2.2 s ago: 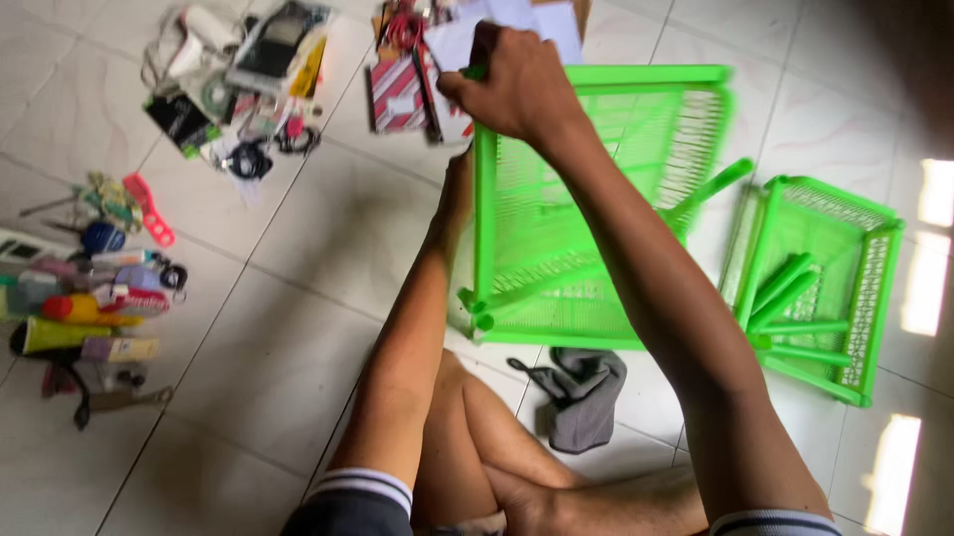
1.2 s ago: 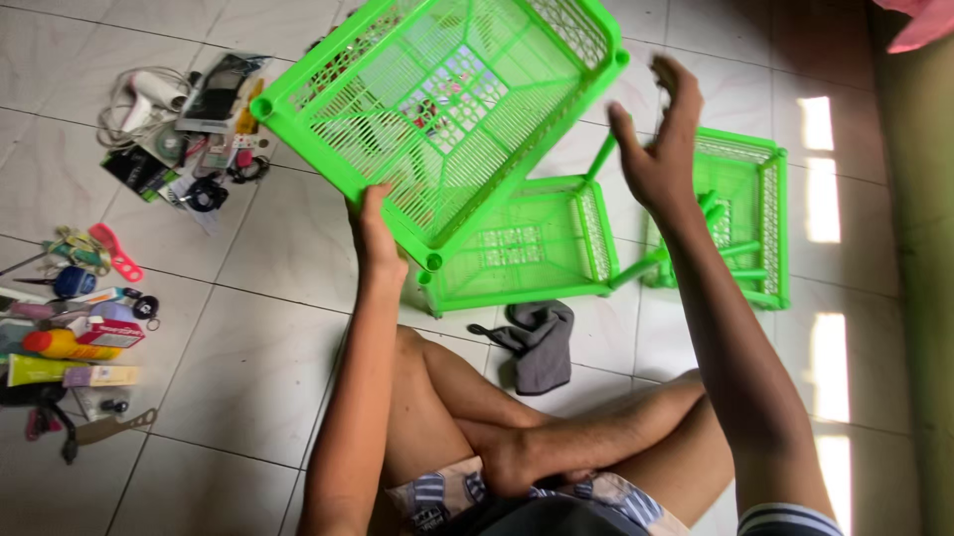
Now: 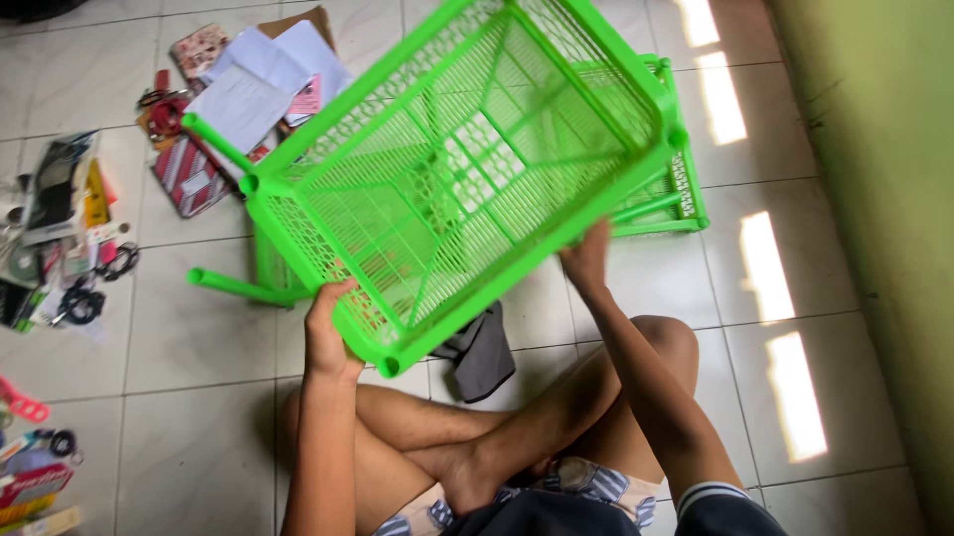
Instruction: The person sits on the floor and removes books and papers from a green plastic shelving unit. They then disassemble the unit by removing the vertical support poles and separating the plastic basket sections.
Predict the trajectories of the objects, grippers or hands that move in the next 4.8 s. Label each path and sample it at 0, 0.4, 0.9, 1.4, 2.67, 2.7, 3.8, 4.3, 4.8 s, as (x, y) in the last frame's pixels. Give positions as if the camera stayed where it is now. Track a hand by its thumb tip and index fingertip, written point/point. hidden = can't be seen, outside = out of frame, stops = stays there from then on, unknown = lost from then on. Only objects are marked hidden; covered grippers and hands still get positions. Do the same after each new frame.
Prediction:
green plastic basket tray: (470, 171) (627, 183) (644, 140) (610, 173) (603, 168) (602, 168) (601, 168) (603, 178) (608, 157)
green basket with upright poles: (380, 231) (347, 195) stops
green plastic basket tray: (648, 164) (595, 90) (557, 5) stops
green plastic pole: (619, 185) (619, 185) (619, 185) (619, 185) (560, 173) (559, 178) (536, 183) stops
green plastic pole: (648, 203) (648, 203) (648, 203) (648, 203) (648, 203) (648, 203) (553, 103) (548, 189) (548, 189)
green plastic pole: (644, 208) (644, 208) (644, 208) (644, 208) (644, 208) (644, 208) (644, 208) (644, 208) (611, 53)
green plastic pole: (499, 248) (476, 232) (447, 211) stops
left hand: (346, 282)/(361, 250) (480, 250)/(497, 249) (516, 219)/(533, 225) (527, 216)/(531, 217) (516, 200)/(519, 212) (516, 200)/(519, 214) (513, 194)/(501, 208) (515, 199)/(512, 222) (523, 192)/(515, 211)
right hand: (554, 238)/(575, 209) (645, 237)/(634, 243) (691, 225)/(663, 235) (731, 184)/(708, 190) (579, 216)/(575, 227) (577, 225)/(574, 236) (560, 157)/(571, 156) (554, 221)/(568, 218) (599, 106)/(609, 104)

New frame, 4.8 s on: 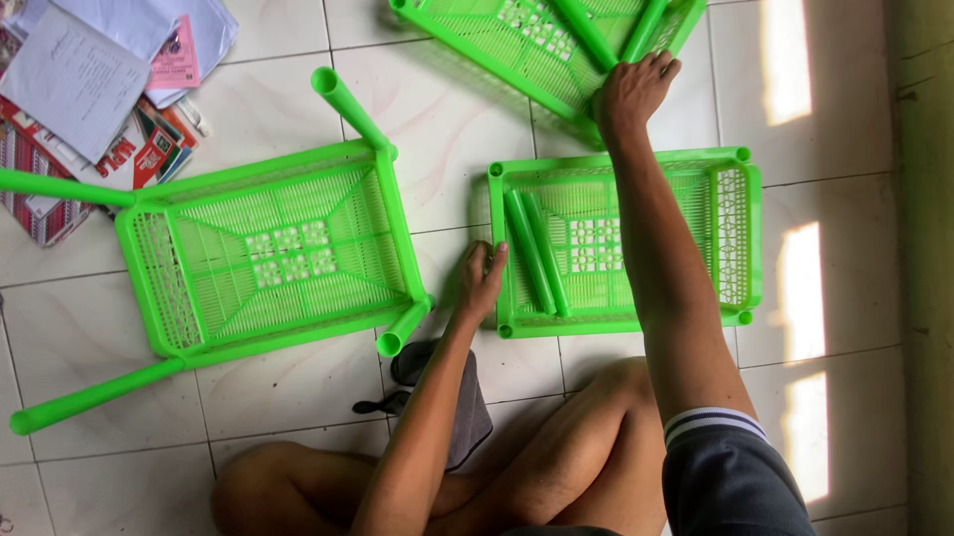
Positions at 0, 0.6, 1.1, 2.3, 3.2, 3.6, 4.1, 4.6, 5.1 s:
green plastic basket tray: (623, 243) (613, 247) (606, 255) (603, 248) (589, 117) (602, 167) stops
green basket with upright poles: (274, 255) (274, 255) (274, 255) (274, 255) (274, 255) (271, 299) (369, 328) (370, 287) (373, 265)
green plastic pole: (644, 30) (562, 211) (555, 145) stops
green plastic pole: (404, 328) (404, 328) (404, 328) (404, 328) (404, 328) (404, 328) (515, 378) (519, 324) (512, 294)
left hand: (504, 245)/(494, 259) (496, 242)/(489, 256) (500, 248)/(489, 252) (490, 282)/(480, 258) (536, 313)/(525, 285) (366, 386)/(346, 364) (468, 378)/(455, 351) (477, 321)/(488, 303) (477, 310)/(485, 291)
right hand: (616, 91)/(631, 89) (568, 268)/(585, 260) (572, 138)/(587, 114) (581, 147)/(593, 121) (526, 210)/(529, 171) (405, 359)/(418, 324) (499, 357)/(504, 351) (503, 290)/(506, 308) (495, 260)/(506, 290)

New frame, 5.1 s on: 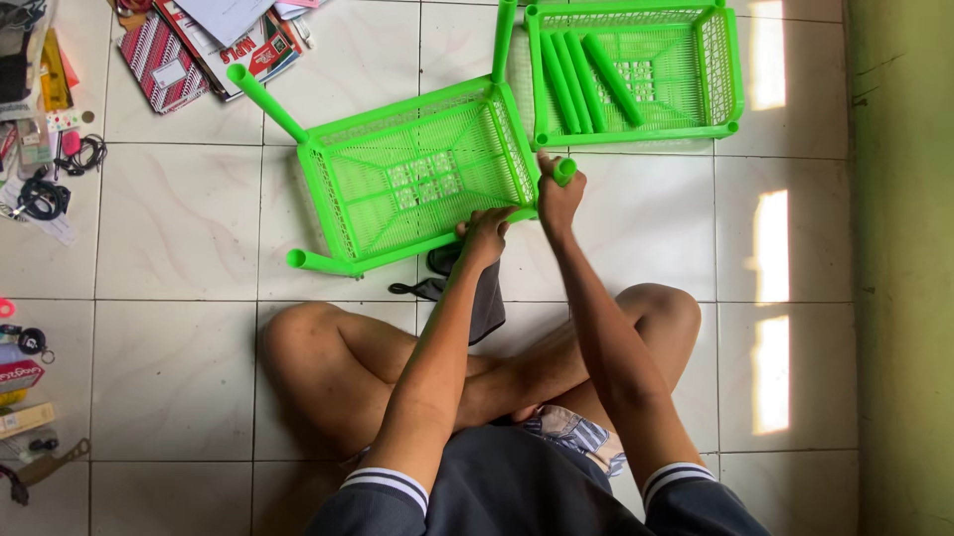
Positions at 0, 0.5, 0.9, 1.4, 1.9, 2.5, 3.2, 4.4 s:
green plastic pole: (556, 182) (557, 185) (555, 196) (560, 191) (560, 183) (561, 192) (555, 183) (555, 203)
right hand: (544, 155)/(549, 183) (546, 153)/(548, 182) (528, 187)/(552, 183) (547, 178)/(557, 180) (544, 167)/(553, 174) (537, 178)/(557, 176) (525, 168)/(553, 173) (538, 183)/(550, 189)

